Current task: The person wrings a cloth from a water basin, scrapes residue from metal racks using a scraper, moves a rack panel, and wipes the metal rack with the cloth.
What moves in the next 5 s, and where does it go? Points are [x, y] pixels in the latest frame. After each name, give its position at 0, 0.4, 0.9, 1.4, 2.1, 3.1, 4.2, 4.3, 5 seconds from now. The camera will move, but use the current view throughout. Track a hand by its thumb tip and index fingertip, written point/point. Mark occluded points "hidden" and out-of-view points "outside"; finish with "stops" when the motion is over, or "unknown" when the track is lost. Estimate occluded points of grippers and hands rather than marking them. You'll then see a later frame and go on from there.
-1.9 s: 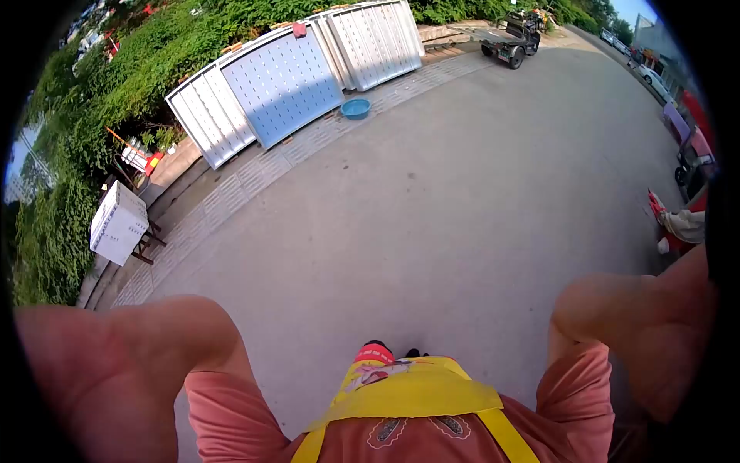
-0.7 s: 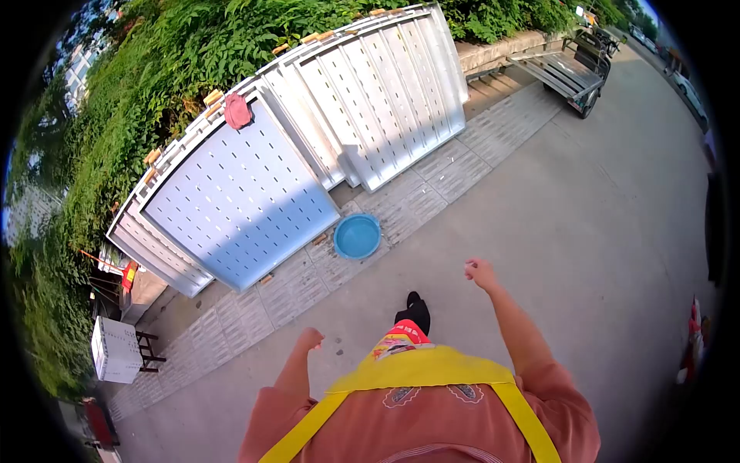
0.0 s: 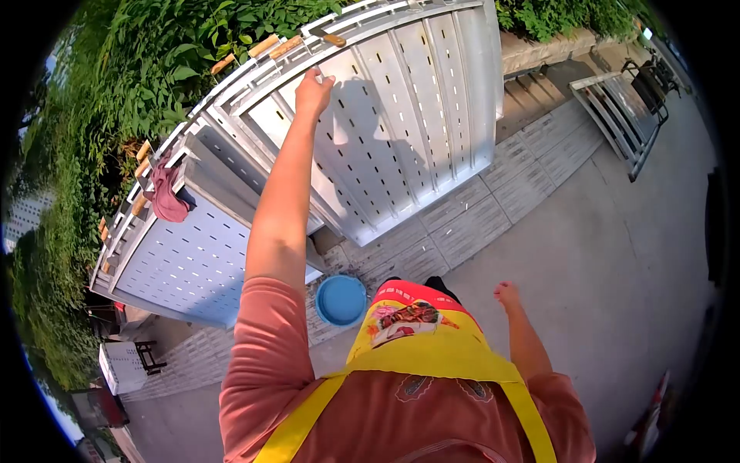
metal scraper with wooden handle: [327, 37] [326, 33] [412, 92] [396, 94] [391, 104] [402, 132] [424, 112] [423, 114] [435, 106]
left hand: [334, 81]/[319, 78] [347, 35]/[332, 35] [405, 105]/[405, 89] [360, 49]/[359, 31] [355, 55]/[354, 33] [348, 55]/[346, 39] [338, 55]/[332, 44] [337, 55]/[331, 44] [331, 54]/[327, 42]
right hand: [495, 288]/[495, 286] [438, 145]/[436, 144] [406, 95]/[397, 98] [389, 100]/[390, 100] [377, 107]/[378, 106] [403, 133]/[403, 140] [424, 114]/[426, 122] [424, 114]/[425, 122] [437, 106]/[438, 115]

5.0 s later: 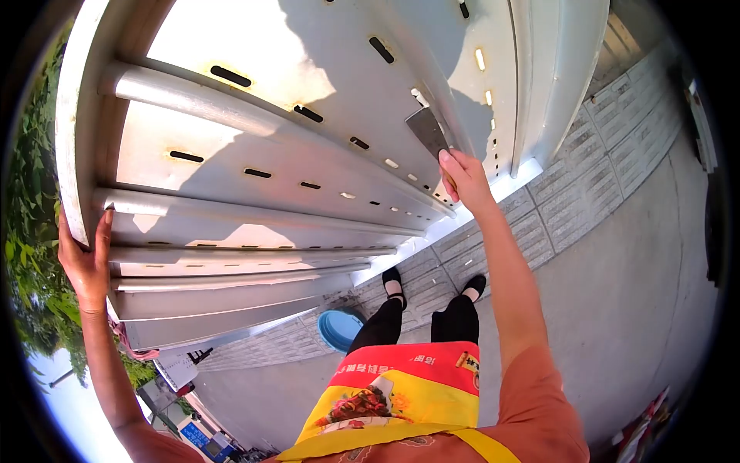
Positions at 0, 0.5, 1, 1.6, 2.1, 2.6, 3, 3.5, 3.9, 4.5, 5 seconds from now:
metal scraper with wooden handle: [436, 142] [426, 132] [429, 128] [427, 137] [418, 182] [410, 173] [382, 207] [368, 205] [434, 195] [442, 168] [447, 153]
left hand: [94, 218]/[73, 200] [99, 218]/[76, 202] [98, 216]/[78, 203] [97, 217]/[76, 202] [97, 214]/[74, 202] [95, 213]/[76, 199] [87, 214]/[75, 197] [101, 207]/[69, 188] [103, 206]/[65, 188] [80, 211]/[61, 198] [89, 212]/[69, 200]
right hand: [441, 149]/[445, 173] [434, 144]/[438, 170] [431, 143]/[433, 164] [422, 155]/[423, 162] [425, 195]/[431, 203] [415, 190]/[420, 199] [388, 220]/[396, 222] [374, 218]/[376, 222] [441, 207]/[441, 218] [444, 184]/[445, 197] [456, 171]/[459, 186]

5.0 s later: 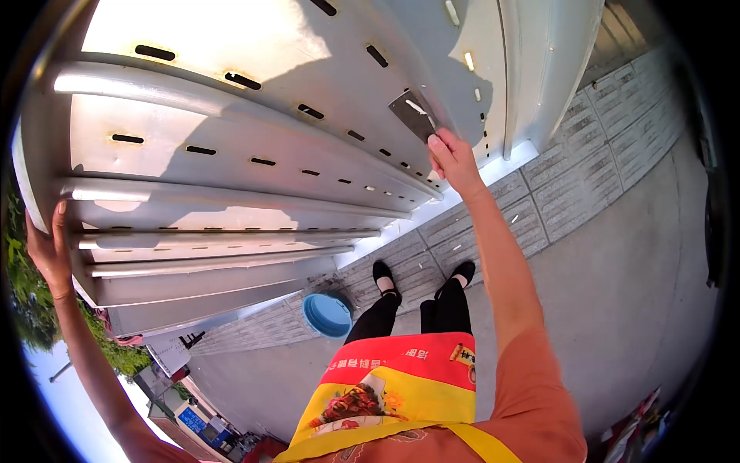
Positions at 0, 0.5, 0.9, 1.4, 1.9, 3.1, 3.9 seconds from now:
metal scraper with wooden handle: [422, 125] [478, 90] [487, 68] [449, 5] [492, 43] [492, 42] [483, 36]
right hand: [432, 145]/[436, 162] [494, 108]/[478, 115] [504, 85]/[494, 99] [487, 32]/[477, 51] [516, 54]/[507, 73] [532, 27]/[532, 25] [501, 15]/[506, 14]

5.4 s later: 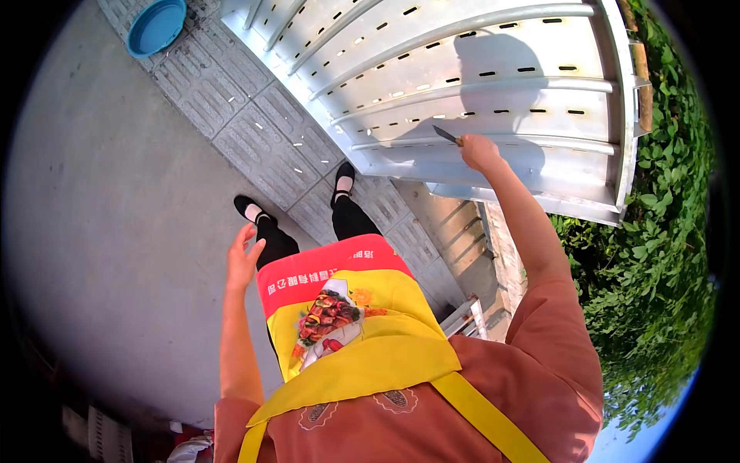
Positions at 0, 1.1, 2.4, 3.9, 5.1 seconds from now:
metal scraper with wooden handle: [452, 138] [464, 126] [451, 116] [422, 121] [429, 86]
left hand: [263, 243]/[252, 225] [266, 243]/[255, 228] [276, 256]/[260, 246] [282, 256]/[269, 250] [280, 256]/[267, 253]
right hand: [466, 143]/[469, 145] [472, 135]/[474, 137] [467, 119]/[469, 120] [434, 130]/[439, 128] [441, 94]/[446, 93]

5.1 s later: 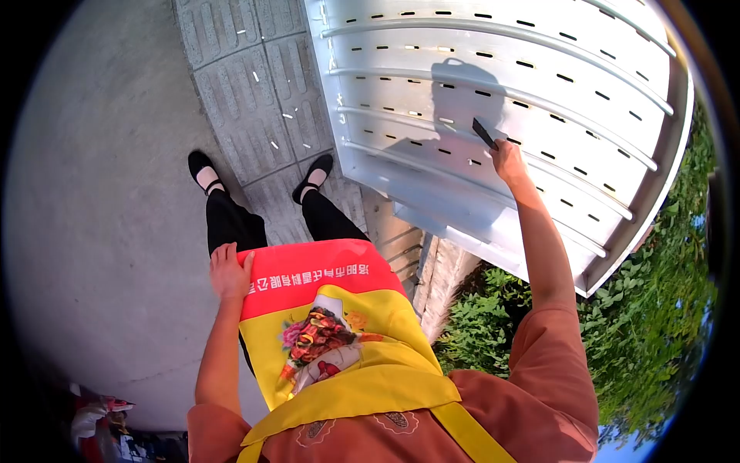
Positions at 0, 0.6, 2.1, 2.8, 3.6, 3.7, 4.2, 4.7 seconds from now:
metal scraper with wooden handle: [488, 138] [482, 129] [441, 118] [492, 62] [441, 47] [446, 49] [498, 184] [508, 197]
right hand: [496, 152]/[499, 152] [488, 141]/[491, 142] [450, 127]/[454, 126] [501, 79]/[498, 67] [447, 55]/[451, 56] [451, 59]/[456, 56] [503, 200]/[506, 197] [509, 210]/[507, 213]

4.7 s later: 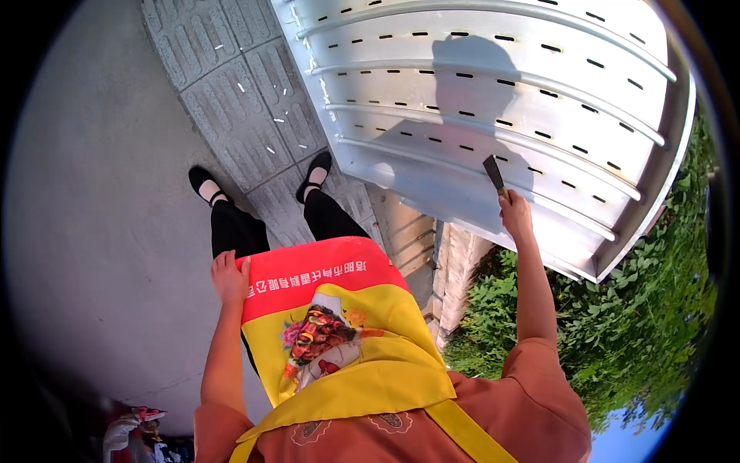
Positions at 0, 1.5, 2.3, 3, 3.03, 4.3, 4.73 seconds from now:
metal scraper with wooden handle: [497, 181] [433, 213] [447, 188] [433, 195] [430, 193] [668, 250] [640, 238]
ribbed slotted metal rack panel with wooden handles: [468, 64] [468, 64] [468, 64] [468, 64] [468, 64] [468, 64] [472, 26]
left hand: [247, 260]/[233, 252] [256, 249]/[243, 225] [219, 201]/[210, 179] [248, 232]/[234, 212] [251, 231]/[237, 211] [107, 113]/[103, 88] unknown
right hand: [499, 194]/[499, 197] [427, 219]/[419, 220] [449, 191]/[445, 190] [436, 193]/[430, 198] [433, 193]/[427, 199] [668, 244]/[666, 246] [635, 242]/[639, 243]

